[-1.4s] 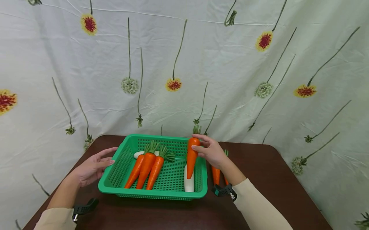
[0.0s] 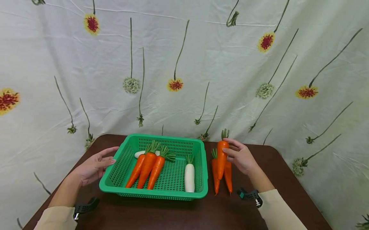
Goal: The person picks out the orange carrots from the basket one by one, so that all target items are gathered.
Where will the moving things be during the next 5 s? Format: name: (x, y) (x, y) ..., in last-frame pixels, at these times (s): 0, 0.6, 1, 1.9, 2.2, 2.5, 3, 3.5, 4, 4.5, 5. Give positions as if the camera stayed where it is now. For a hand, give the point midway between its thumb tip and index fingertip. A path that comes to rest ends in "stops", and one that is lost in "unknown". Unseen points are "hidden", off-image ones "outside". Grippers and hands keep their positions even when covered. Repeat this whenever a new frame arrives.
orange carrot: (222, 158) (227, 161) (229, 163) (237, 168) (238, 171) stops
right hand: (215, 143) (220, 146) (223, 149) (228, 155) (228, 159) (227, 161) (228, 161) (227, 162) (225, 153) (208, 148) (193, 151)

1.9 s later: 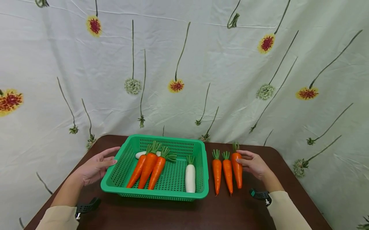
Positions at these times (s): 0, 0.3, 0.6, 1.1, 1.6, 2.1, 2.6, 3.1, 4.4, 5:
right hand: (228, 155) (229, 160) (227, 162) (228, 162) (228, 162) (226, 154) (209, 149) (194, 151) (157, 158) (151, 159)

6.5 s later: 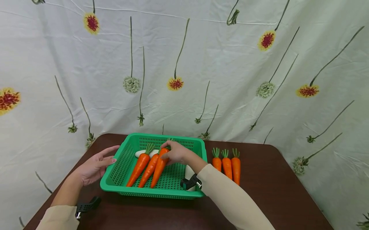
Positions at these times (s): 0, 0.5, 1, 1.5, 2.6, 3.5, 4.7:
orange carrot: (160, 166) (165, 162) (172, 154) (184, 152) (207, 157) (237, 161) (246, 170)
right hand: (153, 153) (156, 148) (164, 139) (176, 137) (200, 142) (229, 147) (237, 159)

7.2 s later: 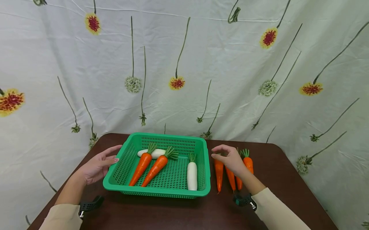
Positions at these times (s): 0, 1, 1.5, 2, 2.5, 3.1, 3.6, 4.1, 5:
right hand: (204, 152) (183, 150) (171, 150) (158, 154) (153, 153) (151, 157) (151, 159) (152, 157) (154, 151)

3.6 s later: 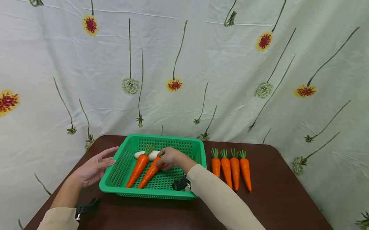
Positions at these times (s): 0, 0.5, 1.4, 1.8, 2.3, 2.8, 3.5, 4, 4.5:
orange carrot: (152, 171) (154, 169) (157, 166) (160, 162) (168, 158) (185, 156) (211, 157) (229, 161) (246, 165)
right hand: (148, 161) (149, 158) (151, 152) (154, 147) (163, 141) (177, 139) (204, 141) (222, 146) (239, 150)

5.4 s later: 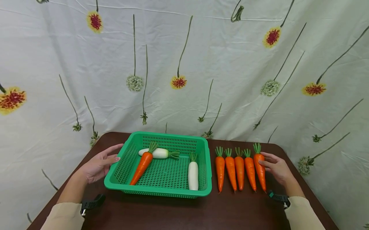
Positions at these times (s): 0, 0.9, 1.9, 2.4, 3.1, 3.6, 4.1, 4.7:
right hand: (251, 156) (251, 160) (234, 147) (214, 149) (189, 152) (174, 154) (161, 152) (148, 147)

